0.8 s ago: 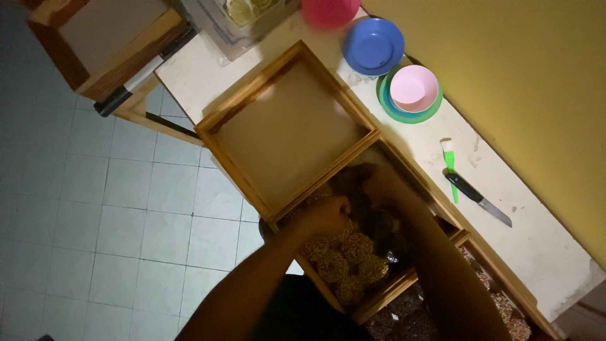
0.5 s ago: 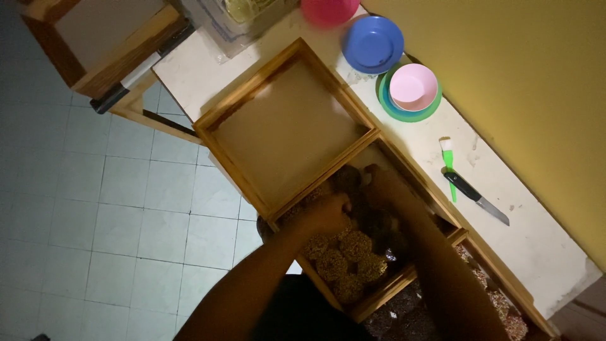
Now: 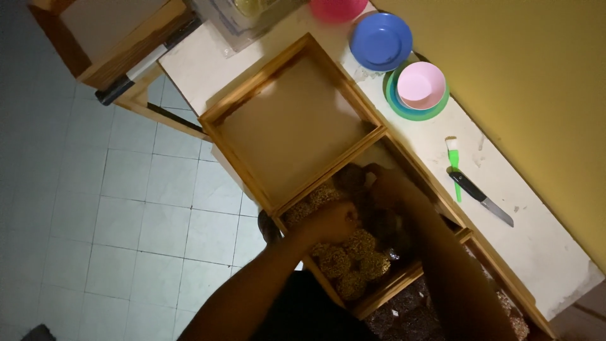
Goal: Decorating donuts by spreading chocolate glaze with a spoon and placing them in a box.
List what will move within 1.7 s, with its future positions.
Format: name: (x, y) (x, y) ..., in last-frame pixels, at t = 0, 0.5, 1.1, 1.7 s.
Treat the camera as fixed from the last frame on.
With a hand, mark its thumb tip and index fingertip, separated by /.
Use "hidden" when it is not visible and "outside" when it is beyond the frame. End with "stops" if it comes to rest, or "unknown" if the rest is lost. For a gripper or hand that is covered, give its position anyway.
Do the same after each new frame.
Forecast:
left hand: (352, 224)/(355, 222) (352, 225)/(356, 221) (351, 222)/(353, 215) (342, 216)/(342, 206)
right hand: (367, 189)/(365, 170) (374, 192)/(361, 170) (366, 192)/(370, 188) (420, 228)/(416, 202)

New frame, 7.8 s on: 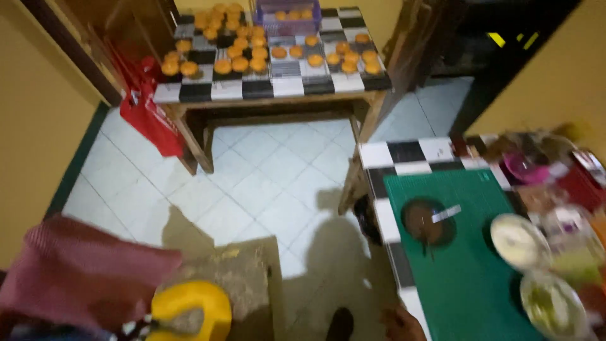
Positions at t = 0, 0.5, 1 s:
right hand: (398, 305)/(389, 298) (359, 185)/(355, 185) (350, 137)/(349, 138)

